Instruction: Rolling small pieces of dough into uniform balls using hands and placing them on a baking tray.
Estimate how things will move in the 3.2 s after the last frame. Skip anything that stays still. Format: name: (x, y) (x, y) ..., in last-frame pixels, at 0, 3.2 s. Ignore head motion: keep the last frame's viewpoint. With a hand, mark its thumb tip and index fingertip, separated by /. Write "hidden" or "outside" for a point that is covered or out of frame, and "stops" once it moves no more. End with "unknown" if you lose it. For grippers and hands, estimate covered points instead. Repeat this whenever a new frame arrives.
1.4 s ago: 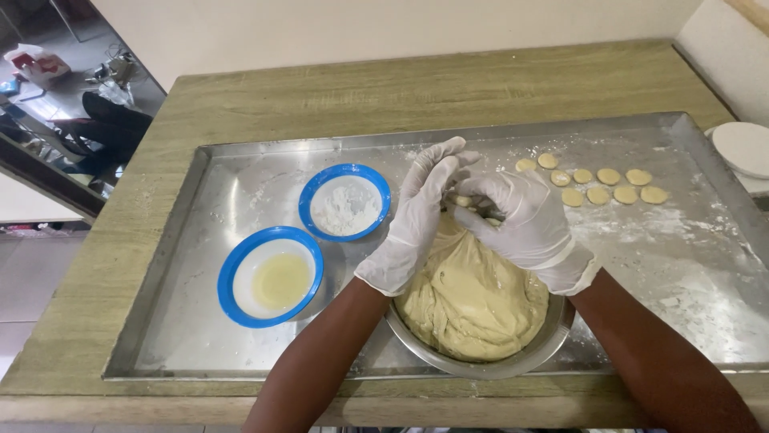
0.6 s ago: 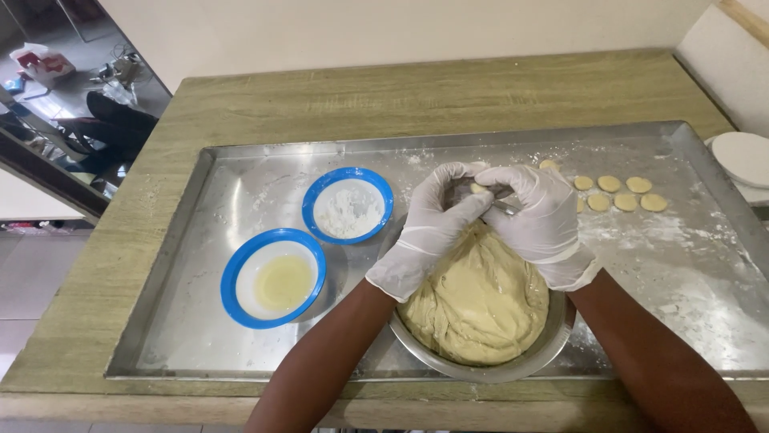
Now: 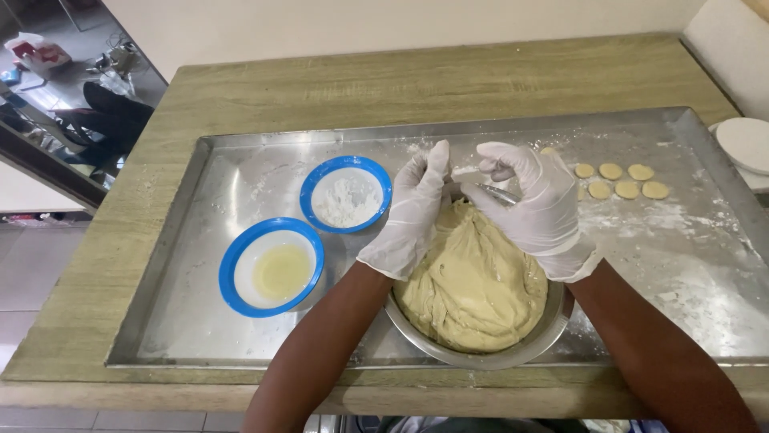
left hand: (440, 144)/(452, 163) (390, 135)/(389, 93)
right hand: (464, 183)/(484, 152) (469, 203)/(442, 166)

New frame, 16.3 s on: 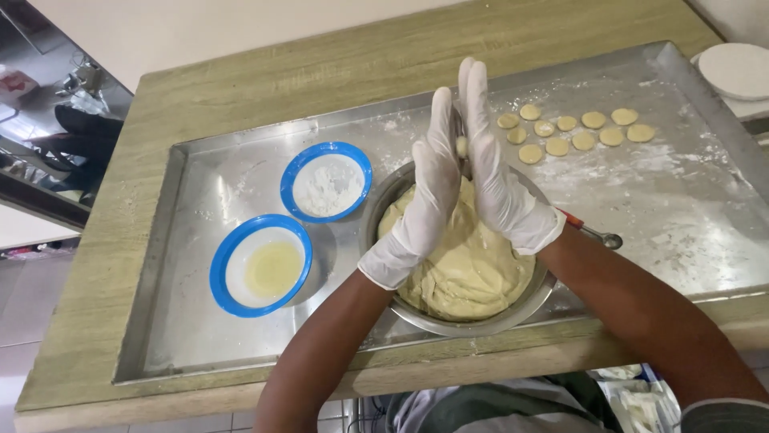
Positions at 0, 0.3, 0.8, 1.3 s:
small dough ball: (461, 147) (424, 154) (373, 176) (452, 152)
left hand: (438, 128)/(453, 91) (372, 153)/(400, 103) (333, 133)/(322, 91) (439, 135)/(431, 94)
right hand: (489, 120)/(459, 78) (468, 141)/(418, 105) (444, 245)/(376, 166) (452, 109)/(450, 63)

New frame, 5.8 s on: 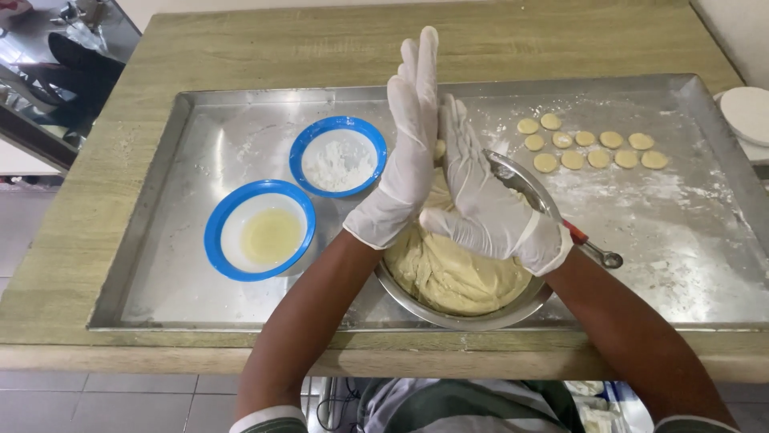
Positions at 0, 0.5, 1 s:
left hand: (405, 88)/(412, 39) (428, 111)/(447, 61) (465, 129)/(491, 95)
right hand: (423, 212)/(439, 112) (502, 161)/(464, 77) (471, 176)/(513, 48)

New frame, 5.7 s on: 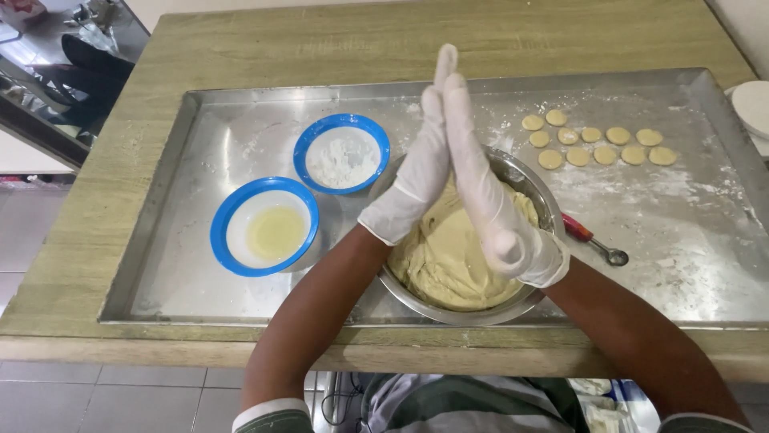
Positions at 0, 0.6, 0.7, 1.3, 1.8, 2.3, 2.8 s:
left hand: (432, 102)/(447, 54) (529, 177)/(532, 96) (516, 177)/(506, 74) (376, 74)/(392, 34) (485, 128)/(479, 72) (445, 111)/(418, 43) (395, 88)/(373, 46)
right hand: (518, 239)/(450, 87) (538, 167)/(544, 100) (541, 183)/(531, 116) (512, 156)/(439, 89) (550, 100)/(531, 46) (479, 128)/(440, 119) (450, 179)/(448, 153)

